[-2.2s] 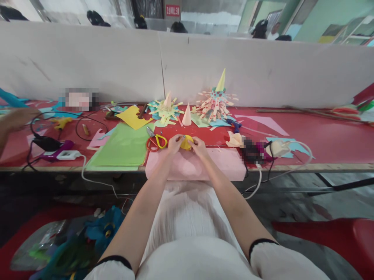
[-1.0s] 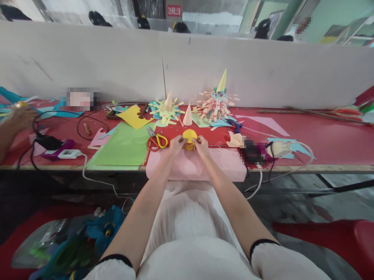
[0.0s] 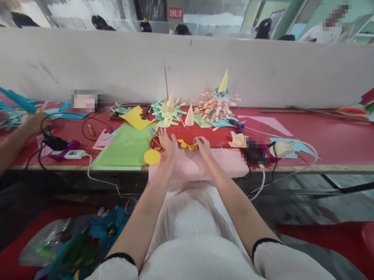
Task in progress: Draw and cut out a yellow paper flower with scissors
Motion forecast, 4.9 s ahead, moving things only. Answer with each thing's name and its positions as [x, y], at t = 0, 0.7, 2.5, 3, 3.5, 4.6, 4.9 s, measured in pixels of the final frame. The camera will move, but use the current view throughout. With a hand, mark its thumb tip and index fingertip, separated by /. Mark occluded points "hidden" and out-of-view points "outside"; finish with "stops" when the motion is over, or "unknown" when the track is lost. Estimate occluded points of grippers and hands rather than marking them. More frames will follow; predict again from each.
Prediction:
pale pink paper cone: [189, 118] [189, 118] [189, 119] [196, 116] [192, 125] [192, 129] [190, 129]
left hand: [176, 136]/[171, 128] [175, 140]/[177, 134] [179, 142]/[180, 137] [183, 139]/[182, 133] [194, 129]/[186, 113] [191, 134]/[190, 128] [191, 136]/[188, 126]
right hand: [196, 137]/[195, 140] [195, 138]/[194, 141] [185, 107]/[185, 107] [196, 101]/[196, 103] [195, 114]/[190, 120] [191, 118]/[190, 120] [191, 117]/[189, 119]

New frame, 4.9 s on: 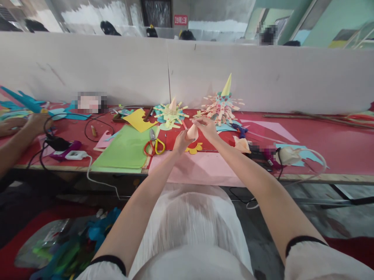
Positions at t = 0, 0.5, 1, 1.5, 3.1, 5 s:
yellow paper flower ring: [195, 149] [195, 149] [195, 149] [195, 149] [197, 142] [200, 139]
pale pink paper cone: [192, 132] [185, 133] [191, 138] [188, 136] [225, 133] [225, 133]
left hand: [193, 139]/[190, 130] [188, 137]/[181, 128] [193, 144]/[186, 131] [189, 140]/[182, 129] [192, 141]/[191, 138] unknown
right hand: [194, 121]/[192, 122] [207, 134]/[205, 131] [200, 139]/[201, 133] [202, 139]/[201, 137] unknown

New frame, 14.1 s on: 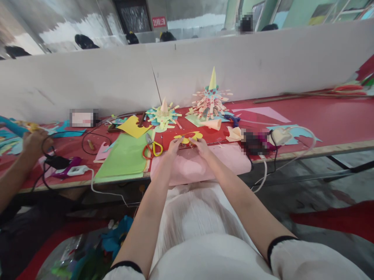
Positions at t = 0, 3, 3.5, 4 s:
pale pink paper cone: [214, 124] [214, 125] [204, 125] [194, 126]
right hand: [188, 138]/[190, 142] [218, 132]/[216, 128] unknown

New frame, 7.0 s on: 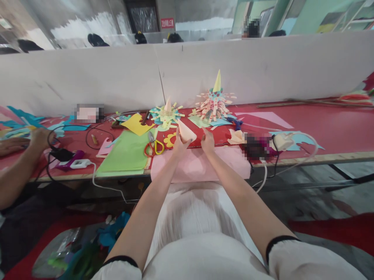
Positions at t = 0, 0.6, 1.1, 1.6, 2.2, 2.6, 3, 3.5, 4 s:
yellow paper flower ring: [171, 140] [171, 140] [177, 139] [178, 141] [187, 127] [193, 117] [195, 133] [193, 141] [193, 143]
pale pink paper cone: [186, 132] [202, 133] [196, 134] [196, 132] stops
left hand: [191, 140]/[178, 127] [192, 144]/[188, 132] [187, 142]/[183, 140] [181, 148]/[184, 144] unknown
right hand: [203, 135]/[200, 127] [198, 132]/[202, 129] [194, 136]/[200, 126] [193, 136]/[199, 127] [193, 136]/[201, 128] [192, 138]/[196, 129] [203, 137]/[204, 127] [206, 140]/[203, 133] [204, 140]/[197, 136]

